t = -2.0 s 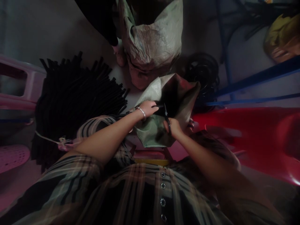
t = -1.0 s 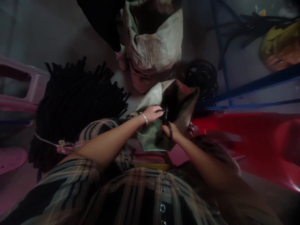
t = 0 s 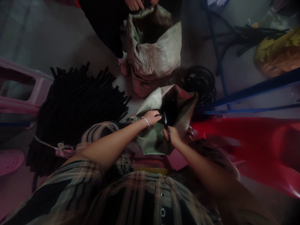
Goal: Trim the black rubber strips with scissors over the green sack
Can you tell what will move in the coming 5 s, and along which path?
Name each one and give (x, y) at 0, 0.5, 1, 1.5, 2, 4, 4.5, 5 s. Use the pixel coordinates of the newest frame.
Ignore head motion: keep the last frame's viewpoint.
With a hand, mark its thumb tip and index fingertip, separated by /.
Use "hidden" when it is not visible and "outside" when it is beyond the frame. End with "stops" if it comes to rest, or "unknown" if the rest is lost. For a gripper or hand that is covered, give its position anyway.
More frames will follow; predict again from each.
black-handled scissors: (166, 126) (165, 126) (165, 127) (165, 127) (166, 126) (188, 115) (186, 115) (178, 120)
long black rubber strip: (158, 115) (159, 115) (159, 116) (159, 116) (159, 117) hidden outside (144, 114)
right hand: (164, 132)/(165, 134) (161, 132)/(160, 132) (162, 132)/(161, 132) (162, 133)/(162, 135) (163, 130)/(164, 133) (182, 107)/(182, 112) (183, 108)/(182, 112) (172, 112)/(171, 117)

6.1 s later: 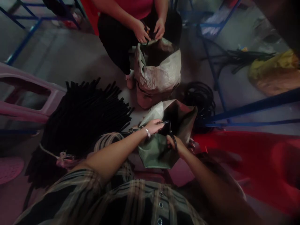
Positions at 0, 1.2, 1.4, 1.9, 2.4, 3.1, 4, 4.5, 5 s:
black-handled scissors: (172, 134) (167, 138) (167, 139) stops
long black rubber strip: (162, 122) (160, 128) stops
left hand: (165, 125)/(164, 126) (164, 130)/(164, 131) (163, 131)/(164, 131) (160, 131)/(159, 131) (160, 131)/(160, 132) (163, 132)/(164, 131) (161, 132)/(162, 132) (160, 133)/(160, 133) (160, 130)/(161, 130)
right hand: (167, 137)/(167, 141) (165, 142)/(164, 145) stops

